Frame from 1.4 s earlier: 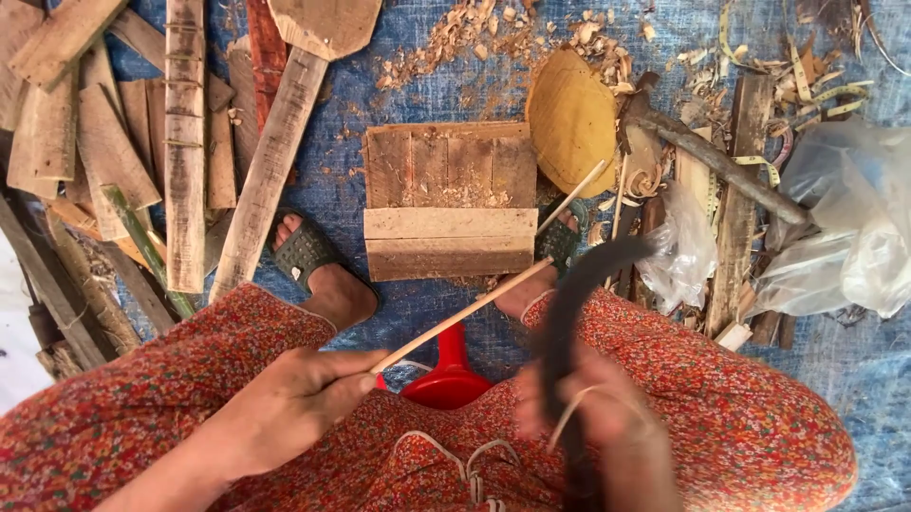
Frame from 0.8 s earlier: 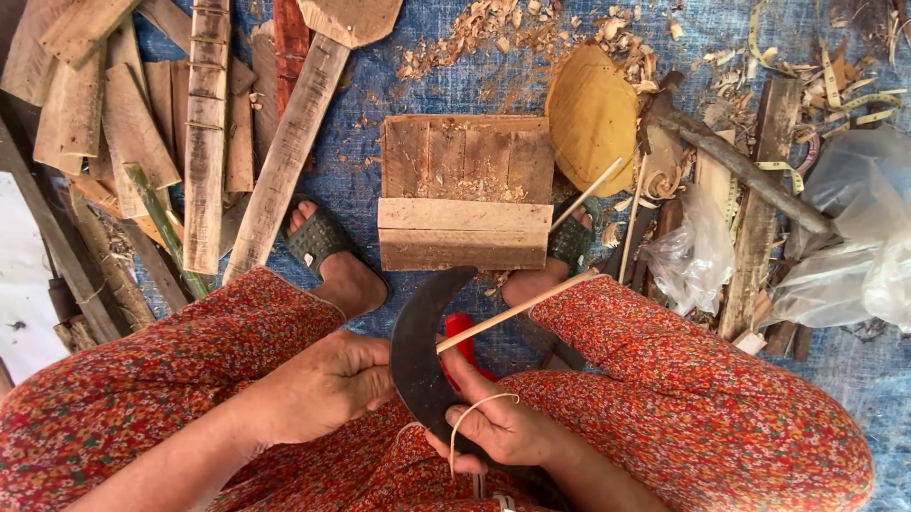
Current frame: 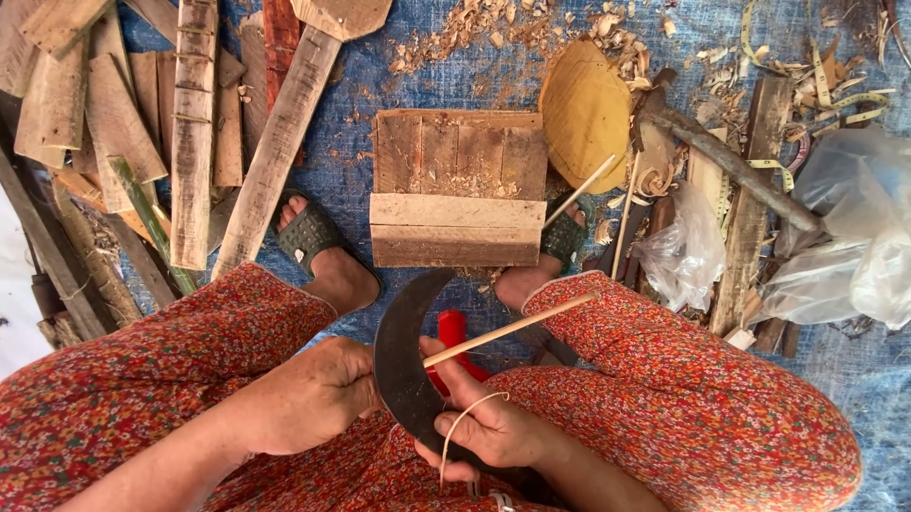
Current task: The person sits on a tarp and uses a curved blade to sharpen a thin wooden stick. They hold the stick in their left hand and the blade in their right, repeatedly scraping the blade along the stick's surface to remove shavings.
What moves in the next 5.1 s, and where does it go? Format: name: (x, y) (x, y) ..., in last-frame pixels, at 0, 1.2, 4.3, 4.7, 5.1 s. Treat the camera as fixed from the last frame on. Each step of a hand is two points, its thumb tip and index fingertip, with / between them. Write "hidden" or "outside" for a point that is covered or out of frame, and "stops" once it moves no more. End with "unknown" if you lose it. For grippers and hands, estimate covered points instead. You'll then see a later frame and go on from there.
curved black blade: (403, 381) (462, 360) hidden (467, 275) (429, 327)
thin wooden stick: (458, 348) (424, 364) hidden hidden (387, 312)
left hand: (405, 388)/(387, 425) (394, 390)/(443, 369) unknown
right hand: (439, 421)/(416, 342) (475, 394)/(469, 325) unknown

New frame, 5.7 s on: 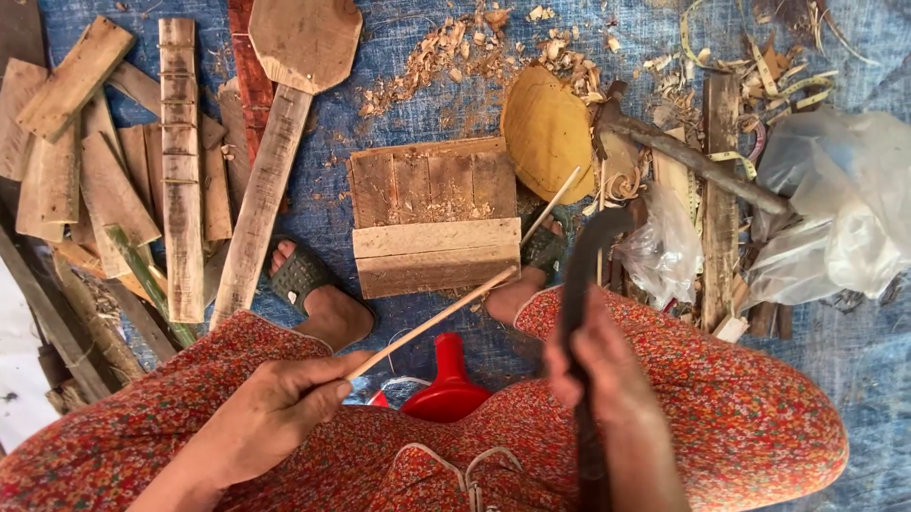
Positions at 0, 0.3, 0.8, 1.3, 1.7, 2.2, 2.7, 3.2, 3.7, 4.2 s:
curved black blade: (572, 324) (420, 365) (463, 362) (400, 396) (599, 334) (513, 347) (416, 408) (527, 389) (508, 351) (574, 333)
thin wooden stick: (394, 346) (436, 346) (406, 373) (436, 361) (398, 357) (416, 371) (443, 371) (420, 358) (413, 375) (389, 380)
left hand: (351, 392)/(387, 366) (377, 392)/(391, 384) (361, 408)/(403, 379) (384, 400)/(416, 397) (351, 406)/(392, 378) (373, 405)/(407, 380) (395, 405)/(414, 421) (366, 406)/(403, 375) (375, 404)/(414, 378) (340, 410)/(378, 383)
right hand: (570, 340)/(561, 278) (454, 388)/(437, 335) (491, 371)/(469, 340) (439, 425)/(418, 350) (595, 350)/(584, 290) (510, 367)/(487, 318) (445, 437)/(424, 363) (528, 413)/(505, 392) (501, 376)/(479, 318) (565, 338)/(557, 286)

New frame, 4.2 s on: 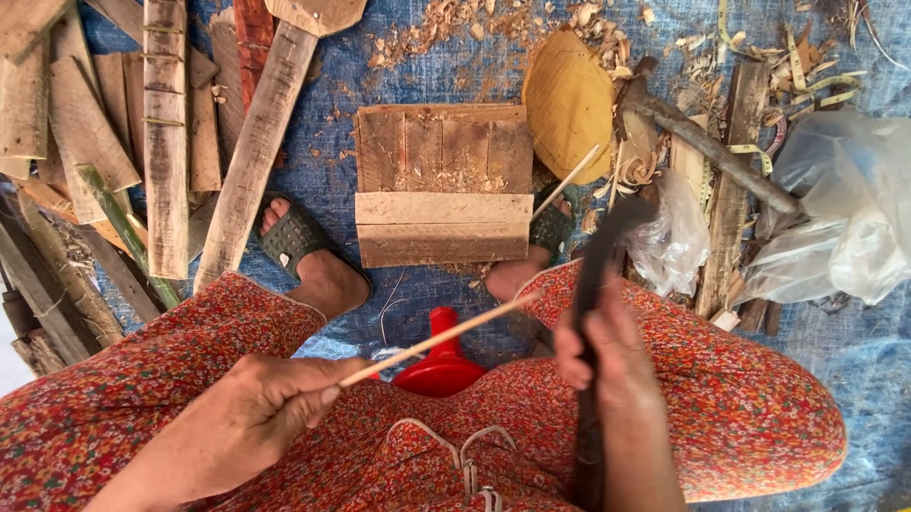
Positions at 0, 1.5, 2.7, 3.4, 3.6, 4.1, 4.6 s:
curved black blade: (585, 320) (405, 393) (410, 399) (450, 390) (457, 373) (418, 390) (489, 366)
thin wooden stick: (393, 360) (446, 356) (443, 361) (407, 378) (410, 384) (455, 352) (428, 372)
left hand: (340, 389)/(380, 363) (397, 400)/(417, 407) (394, 404)/(420, 417) (393, 404)/(417, 402) (386, 409)/(420, 405) (410, 393)/(425, 402) (389, 403)/(422, 378)
right hand: (577, 325)/(570, 271) (442, 427)/(407, 353) (449, 430)/(416, 353) (473, 411)/(456, 335) (487, 391)/(458, 368) (452, 416)/(433, 338) (510, 376)/(482, 347)

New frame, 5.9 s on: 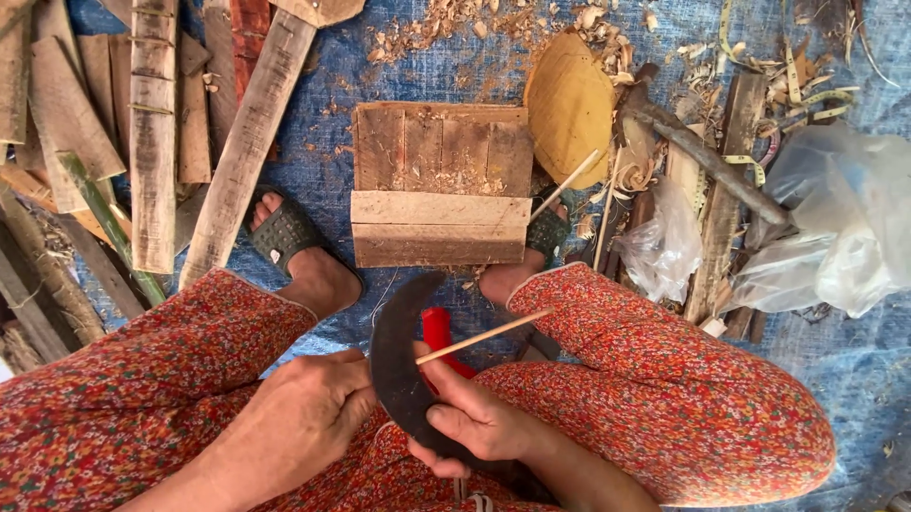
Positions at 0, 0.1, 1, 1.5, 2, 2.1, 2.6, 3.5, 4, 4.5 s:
curved black blade: (400, 387) (397, 386) (398, 388) (580, 343) (467, 367) (486, 346) (544, 323) (519, 300) (408, 350) (417, 353)
thin wooden stick: (436, 354) (433, 353) (435, 356) (386, 343) (369, 280) (399, 299) (477, 274) (448, 321) (470, 312) (471, 316)
left hand: (381, 385)/(393, 399) (380, 383)/(401, 394) (372, 388)/(388, 401) (342, 373)/(365, 354) (406, 297)/(412, 283) (425, 308)/(434, 293) (404, 334)/(414, 268) (377, 358)/(353, 392) (396, 337)/(379, 381) (390, 354)/(422, 357)
right hand: (432, 412)/(401, 340) (431, 412)/(399, 340) (437, 417)/(409, 345) (589, 353)/(586, 291) (487, 396)/(446, 340) (497, 372)/(468, 314) (547, 341)/(512, 292) (536, 329)/(492, 287) (443, 384)/(422, 301) (453, 383)/(434, 303)

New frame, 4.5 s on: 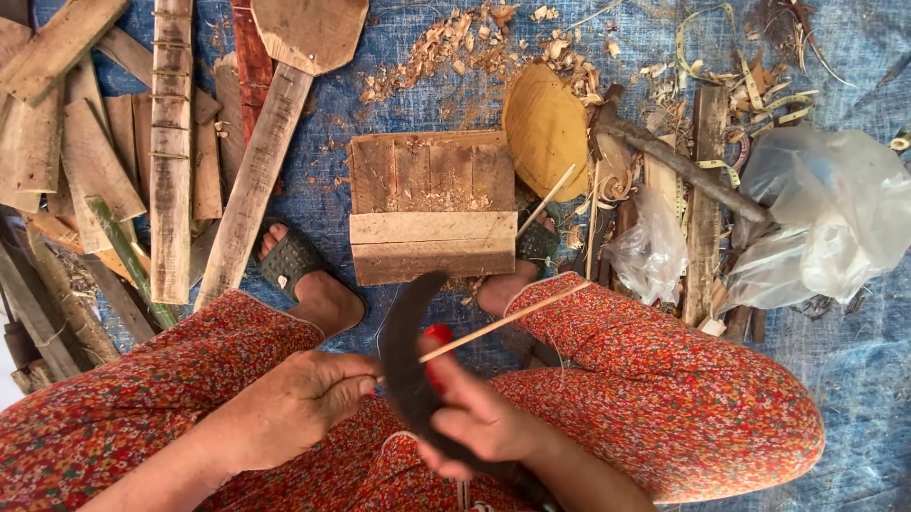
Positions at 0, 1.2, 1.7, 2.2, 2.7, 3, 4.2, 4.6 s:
curved black blade: (407, 384) (581, 352) (531, 329) (516, 341) (375, 408) (478, 360) (386, 402) (448, 375)
thin wooden stick: (455, 344) (376, 362) (384, 371) (404, 369) (435, 356) (424, 358) (434, 353) (410, 359)
left hand: (380, 386)/(412, 388) (316, 411)/(347, 396) (340, 407)/(377, 389) (338, 402)/(375, 387) (367, 404)/(374, 428) (354, 405)/(394, 399) (373, 398)/(387, 414) (363, 397)/(402, 385)
right hand: (442, 411)/(423, 334) (581, 362)/(560, 321) (519, 351)/(485, 306) (517, 356)/(492, 314) (419, 440)/(388, 368) (498, 390)/(488, 326) (424, 427)/(403, 356) (468, 406)/(453, 335)

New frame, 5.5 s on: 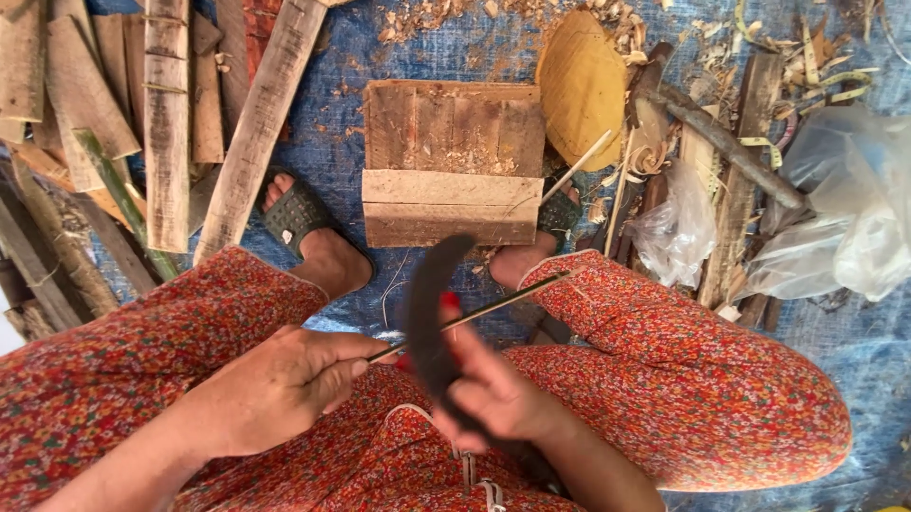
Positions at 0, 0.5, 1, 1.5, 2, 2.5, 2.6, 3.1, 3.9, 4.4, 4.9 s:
curved black blade: (430, 356) (399, 369) (475, 325) (453, 338) (405, 360) (397, 368) (452, 339) (471, 330) (492, 330) (502, 332) (432, 354)
thin wooden stick: (399, 346) (445, 328) (414, 334) (401, 356) (449, 332) (438, 336) (410, 346) (408, 349) (427, 338) (412, 337) (457, 327)
left hand: (374, 368)/(393, 376) (372, 369)/(415, 356) (396, 356)/(419, 352) (391, 372)/(424, 365) (397, 372)/(428, 377) (386, 369)/(419, 382) (372, 374)/(413, 360) (368, 382)/(415, 357) (419, 348)/(442, 332) (416, 349)/(430, 328) (400, 359)/(402, 376)
right hand: (457, 384)/(431, 321) (450, 396)/(430, 318) (489, 354)/(481, 288) (474, 371)/(451, 311) (455, 392)/(438, 312) (441, 404)/(408, 328) (485, 367)/(468, 302) (496, 354)/(468, 331) (501, 371)/(480, 318) (513, 370)/(495, 287) (458, 388)/(435, 313)

